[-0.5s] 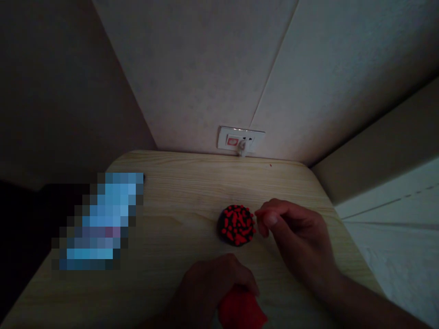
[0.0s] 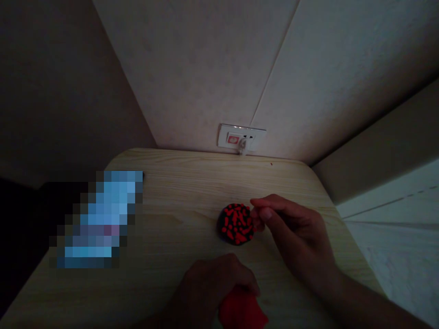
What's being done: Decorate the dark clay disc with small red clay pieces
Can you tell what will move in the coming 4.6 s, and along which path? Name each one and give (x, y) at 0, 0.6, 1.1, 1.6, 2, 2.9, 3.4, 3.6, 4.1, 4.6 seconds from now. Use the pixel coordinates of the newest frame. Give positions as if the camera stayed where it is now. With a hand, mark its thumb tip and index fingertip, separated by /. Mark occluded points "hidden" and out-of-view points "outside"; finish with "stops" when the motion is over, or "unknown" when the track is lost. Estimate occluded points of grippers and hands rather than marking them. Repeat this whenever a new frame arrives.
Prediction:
small red clay piece: (259, 209) (258, 213) (256, 216) (263, 218) (268, 213) (268, 230) (266, 221) (264, 223) (258, 229) (262, 228)
left hand: (249, 299)/(252, 301) (257, 309)/(255, 302) (251, 300)/(256, 303) (258, 309)/(254, 302) (256, 306)/(255, 303) (249, 289)/(258, 298) (254, 298)/(258, 301) (254, 297)/(258, 300) (254, 296)/(259, 302) (258, 299)/(257, 299)
right hand: (257, 211)/(252, 205) (257, 213)/(252, 216) (251, 222)/(255, 217) (254, 219)/(258, 223) (269, 207)/(253, 219) (247, 240)/(270, 232) (257, 224)/(252, 219) (249, 242)/(257, 236) (251, 234)/(252, 230) (246, 238)/(260, 231)

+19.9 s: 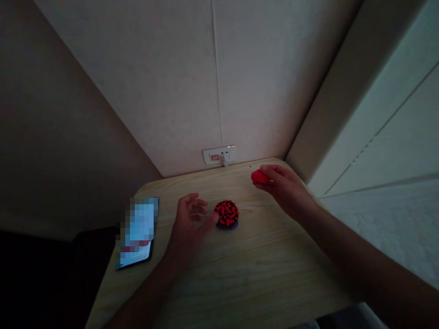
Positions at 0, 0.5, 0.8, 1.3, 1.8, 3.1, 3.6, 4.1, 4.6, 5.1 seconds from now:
large red clay lump: (260, 177) (247, 180) (233, 195) (216, 231) (214, 245) (217, 234) (224, 246) (209, 234) (218, 240) (224, 234)
left hand: (215, 214)/(198, 199) (228, 234)/(207, 196) (213, 220)/(204, 206) (221, 235)/(218, 222) (213, 242)/(215, 242) (214, 233)/(215, 226) (220, 246)/(217, 238) (204, 234)/(203, 227) (212, 231)/(216, 231) (219, 220)/(222, 229)
right hand: (259, 166)/(259, 172) (247, 171)/(244, 172) (236, 205)/(235, 187) (221, 249)/(214, 224) (218, 246)/(211, 238) (215, 247)/(214, 227) (217, 230)/(223, 242) (211, 259)/(216, 238) (216, 230)/(219, 236) (221, 225)/(226, 227)

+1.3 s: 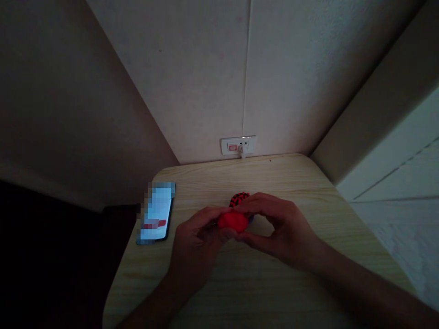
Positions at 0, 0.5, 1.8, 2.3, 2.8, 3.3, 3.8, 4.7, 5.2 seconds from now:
large red clay lump: (233, 222) (231, 236) (234, 225) (241, 238) (226, 224) (235, 231) (242, 227) (240, 217) (241, 209)
left hand: (238, 227)/(235, 213) (231, 233)/(231, 234) (232, 224)/(232, 217) (237, 238)/(233, 229) (221, 224)/(219, 216) (229, 222)/(233, 222) (237, 212)/(238, 221) (234, 210)/(241, 215) (233, 212)/(233, 208)
right hand: (237, 241)/(232, 215) (237, 238)/(229, 229) (232, 238)/(231, 218) (236, 222)/(240, 234) (227, 249)/(232, 230) (234, 221)/(235, 228) (241, 217)/(243, 220) (244, 211)/(242, 221) (233, 232)/(238, 222)

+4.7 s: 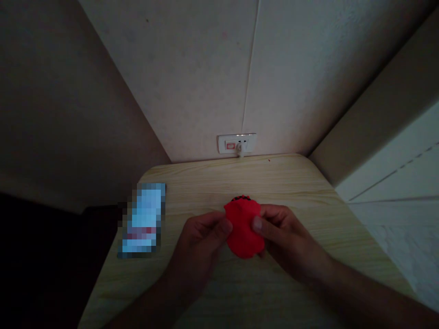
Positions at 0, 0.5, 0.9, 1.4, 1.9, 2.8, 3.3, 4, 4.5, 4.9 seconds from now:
large red clay lump: (244, 228) (244, 217) (243, 223) (240, 219) (239, 224) (243, 226) (239, 230) (241, 227) (233, 220) (242, 222)
left hand: (238, 219)/(244, 224) (235, 221)/(234, 215) (241, 221)/(252, 223) (241, 226)/(241, 225) (231, 213)/(246, 220) (242, 238)/(240, 226) (236, 233)/(236, 222) (230, 230)/(229, 222) (225, 219)/(223, 213) (234, 233)/(231, 217)
right hand: (250, 221)/(246, 232) (238, 248)/(241, 232) (252, 245)/(243, 229) (241, 264)/(236, 225) (249, 232)/(244, 235) (239, 241)/(235, 229) (242, 241)/(236, 226) (247, 231)/(249, 214) (239, 233)/(238, 218) (246, 230)/(255, 229)

